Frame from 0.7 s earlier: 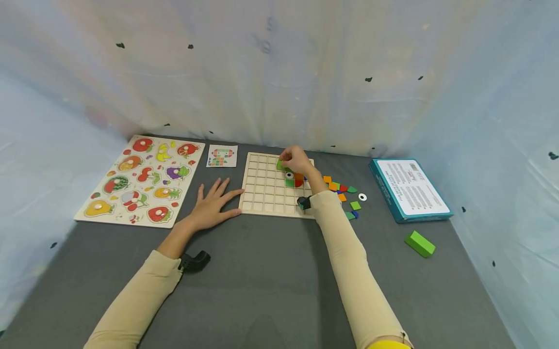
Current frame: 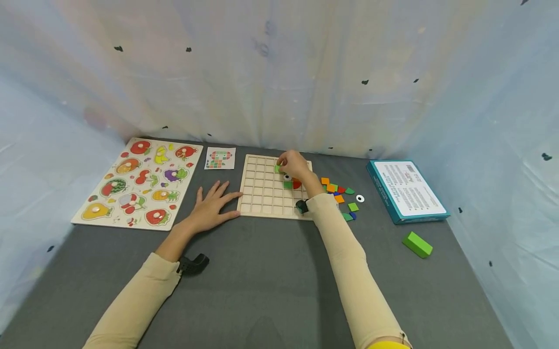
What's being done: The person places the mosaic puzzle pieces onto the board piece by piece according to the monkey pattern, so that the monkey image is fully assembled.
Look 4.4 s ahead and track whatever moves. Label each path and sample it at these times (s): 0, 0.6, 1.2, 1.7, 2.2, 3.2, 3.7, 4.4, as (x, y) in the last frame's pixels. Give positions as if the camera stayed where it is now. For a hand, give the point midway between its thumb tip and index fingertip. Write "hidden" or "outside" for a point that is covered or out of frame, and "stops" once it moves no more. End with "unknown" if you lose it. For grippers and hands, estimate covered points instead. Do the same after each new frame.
green square tile: (353, 207) (353, 206) (353, 206) (324, 181) (271, 166) stops
right hand: (273, 167) (301, 173) (348, 208) (321, 184) (268, 163) (263, 174) (261, 179) (333, 186)

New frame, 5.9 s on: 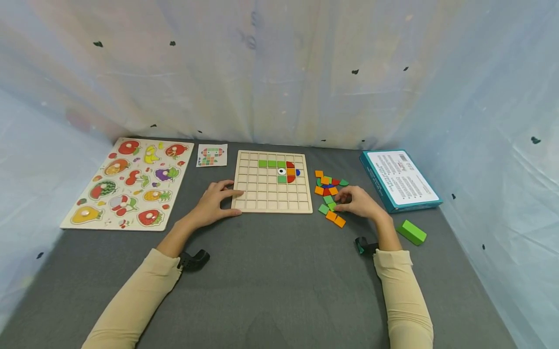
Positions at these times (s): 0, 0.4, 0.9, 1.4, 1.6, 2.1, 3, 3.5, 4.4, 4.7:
red quarter-circle tile: (335, 181) (335, 181) (335, 181) (334, 180) (332, 182) (335, 184) (255, 163) stops
right hand: (331, 206) (334, 200) (340, 188) (330, 182) (327, 184) (328, 184) (250, 159) (250, 158) (240, 169) (251, 172)

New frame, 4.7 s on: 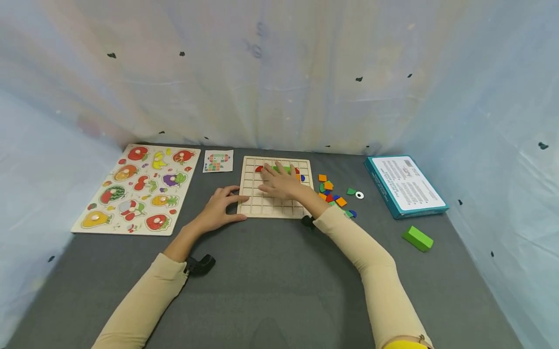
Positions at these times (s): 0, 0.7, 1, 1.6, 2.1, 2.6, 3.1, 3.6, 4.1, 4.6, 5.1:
orange square tile: (341, 202) (339, 201) (337, 199) (264, 173) (260, 175) stops
right hand: (257, 178) (338, 204) (336, 200) (263, 170) (257, 172) (253, 175) (248, 188) (255, 185) (351, 192) (354, 199) (356, 200)

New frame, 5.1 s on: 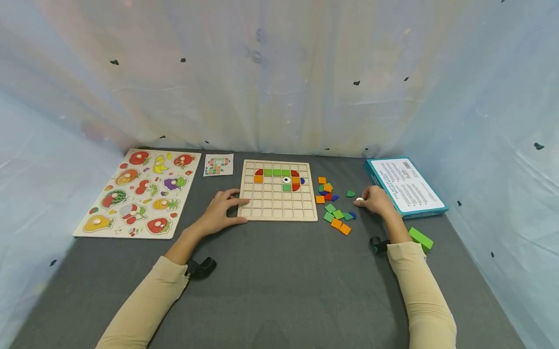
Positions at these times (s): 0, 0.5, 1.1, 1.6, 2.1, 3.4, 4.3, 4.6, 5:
blue semicircle tile: (335, 198) (335, 198) (292, 176) (250, 179) stops
round white eye tile: (359, 200) (359, 200) (360, 201) (360, 201) (360, 201) hidden (281, 177) (270, 178) (267, 179)
right hand: (356, 202) (333, 196) (288, 177) (244, 176) (244, 176) (353, 201) (275, 175) (264, 176) (264, 177)

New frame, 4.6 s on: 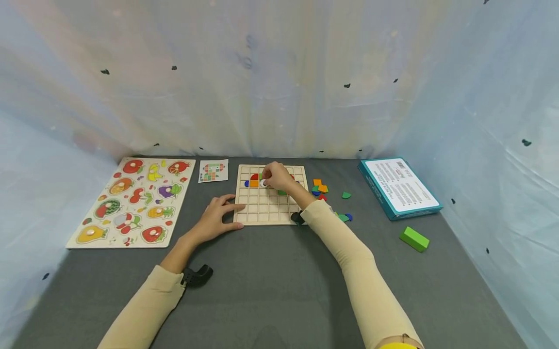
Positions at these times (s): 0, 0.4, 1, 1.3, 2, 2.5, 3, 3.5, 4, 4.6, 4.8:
green square tile: (334, 216) (334, 216) (334, 216) (334, 216) (334, 216) (334, 216) (334, 216) (334, 216) (335, 216) (333, 208) (311, 195)
right hand: (259, 181) (260, 182) (254, 193) (254, 193) (258, 196) (308, 205) (335, 218) (331, 218) (331, 217) (326, 209) (305, 195)

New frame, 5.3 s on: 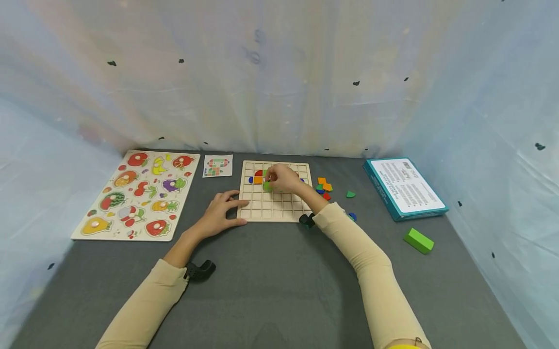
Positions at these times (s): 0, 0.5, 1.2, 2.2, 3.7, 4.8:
red quarter-circle tile: (327, 197) (327, 197) (327, 197) hidden (261, 184) (257, 186)
right hand: (263, 184) (262, 187) (255, 200) (292, 191) (256, 182) (248, 199)

